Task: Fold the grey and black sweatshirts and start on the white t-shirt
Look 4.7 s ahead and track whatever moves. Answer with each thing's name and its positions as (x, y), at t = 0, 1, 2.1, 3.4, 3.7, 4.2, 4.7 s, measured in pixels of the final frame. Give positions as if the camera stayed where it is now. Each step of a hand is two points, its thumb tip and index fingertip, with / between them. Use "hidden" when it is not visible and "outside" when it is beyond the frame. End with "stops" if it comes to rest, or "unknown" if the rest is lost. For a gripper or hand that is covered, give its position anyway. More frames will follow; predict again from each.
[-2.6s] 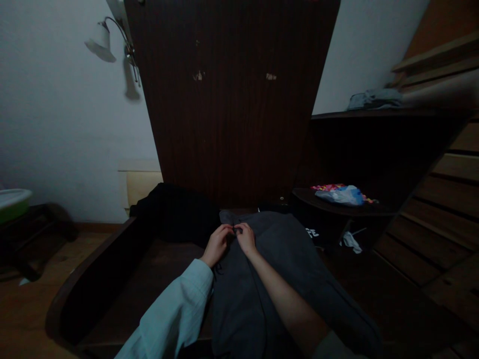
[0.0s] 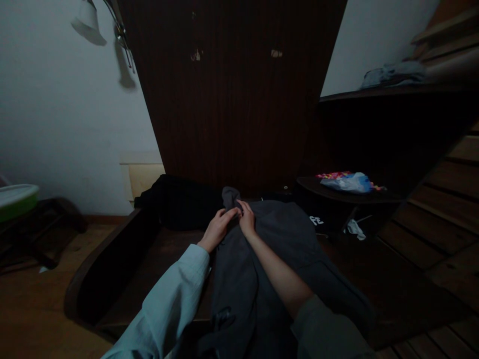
left hand: (223, 224)/(237, 211) (227, 227)/(228, 217) stops
right hand: (239, 210)/(234, 201) (241, 249)/(240, 249) (237, 302)/(233, 299) (236, 298)/(226, 297) (222, 286)/(218, 297) (225, 284)/(219, 297) unknown

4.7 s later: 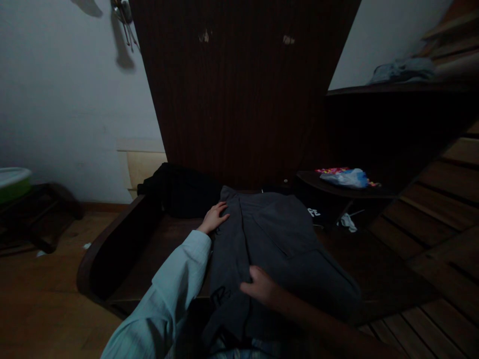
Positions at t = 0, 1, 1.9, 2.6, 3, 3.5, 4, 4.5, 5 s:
left hand: (229, 215)/(229, 208) (215, 300)/(216, 288) (203, 294)/(205, 295) (229, 336)/(238, 328) (232, 299)/(233, 280) (219, 265)/(218, 268) (242, 226)/(249, 227) (249, 225)/(244, 214) (261, 221)/(259, 216)

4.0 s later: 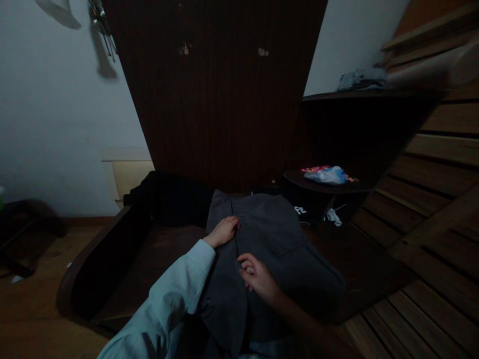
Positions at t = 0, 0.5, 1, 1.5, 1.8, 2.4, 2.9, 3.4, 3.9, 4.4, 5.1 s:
grey sweatshirt: (260, 259) (261, 262) (260, 261) (254, 264) (251, 263) (252, 267) (251, 269) (248, 266) (247, 264) stops
left hand: (232, 230)/(239, 230) (239, 228)/(234, 217) (250, 223)/(248, 218) (249, 214)/(252, 214) (235, 201)/(240, 206) (244, 210)/(247, 209) (245, 206)/(253, 201) (243, 212)/(249, 207) (235, 223)/(230, 221) (236, 220)/(233, 224) (234, 222)/(233, 224)
right hand: (236, 272)/(237, 263) (287, 212)/(293, 211) (281, 208)/(279, 205) (249, 215)/(250, 209) (244, 208)/(243, 206) (254, 238)/(259, 235) (310, 277)/(303, 271) (281, 333)/(262, 302) (242, 217)/(240, 217) (238, 211)/(234, 212) (233, 209)/(232, 211)

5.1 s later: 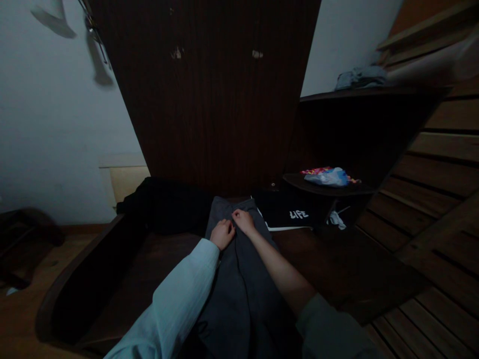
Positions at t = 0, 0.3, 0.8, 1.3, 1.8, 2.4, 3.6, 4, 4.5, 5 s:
left hand: (233, 228)/(232, 231) (234, 230)/(232, 230) (237, 245)/(230, 245) (239, 241)/(234, 244) (238, 238)/(235, 243) (241, 240)/(238, 247) (249, 243)/(243, 230) (249, 244)/(246, 231) (246, 248)/(242, 242) (269, 257)/(271, 242)
right hand: (232, 214)/(231, 217) (232, 217)/(231, 218) (231, 217)/(231, 218) (236, 215)/(236, 213) (235, 211)/(236, 213) (234, 211)/(235, 216) (231, 216)/(227, 214) (229, 219)/(228, 211) (254, 201)/(249, 199) (251, 203)/(247, 204)

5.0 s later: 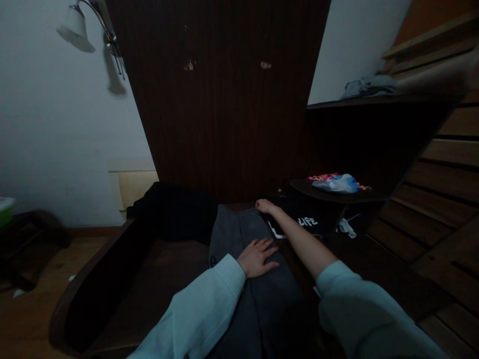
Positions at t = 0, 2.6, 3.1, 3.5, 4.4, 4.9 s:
grey sweatshirt: (253, 283) (246, 274) (247, 280) stops
left hand: (279, 266)/(279, 250) (196, 197)/(196, 203) (230, 216)/(227, 220) (224, 209)/(225, 205) (238, 248)/(235, 247) (234, 238)/(234, 239)

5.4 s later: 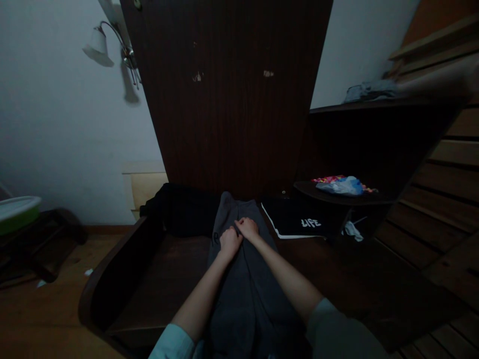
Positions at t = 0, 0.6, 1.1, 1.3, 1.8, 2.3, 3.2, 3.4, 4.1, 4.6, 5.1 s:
grey sweatshirt: (249, 275) (248, 274) (247, 275) (248, 272) (248, 273) (247, 274) (249, 275) (250, 272) (247, 259) (249, 255) (248, 260)
left hand: (240, 235)/(235, 232) (241, 234)/(235, 231) (239, 235)/(239, 234) (240, 235)/(239, 233) (240, 232)/(238, 229) (239, 231)/(240, 232) (247, 310)/(246, 281) (248, 296)/(246, 271) (244, 234)/(243, 224) (238, 223)/(237, 226) (212, 303)/(218, 270)
right hand: (237, 222)/(237, 226) (242, 221)/(239, 222) (237, 220)/(239, 223) (238, 221)/(239, 223) (239, 216)/(237, 217) (237, 216)/(238, 218) (262, 299)/(260, 274) (260, 287)/(260, 266) (248, 228)/(254, 221) (256, 222)/(254, 219) (274, 285)/(266, 271)

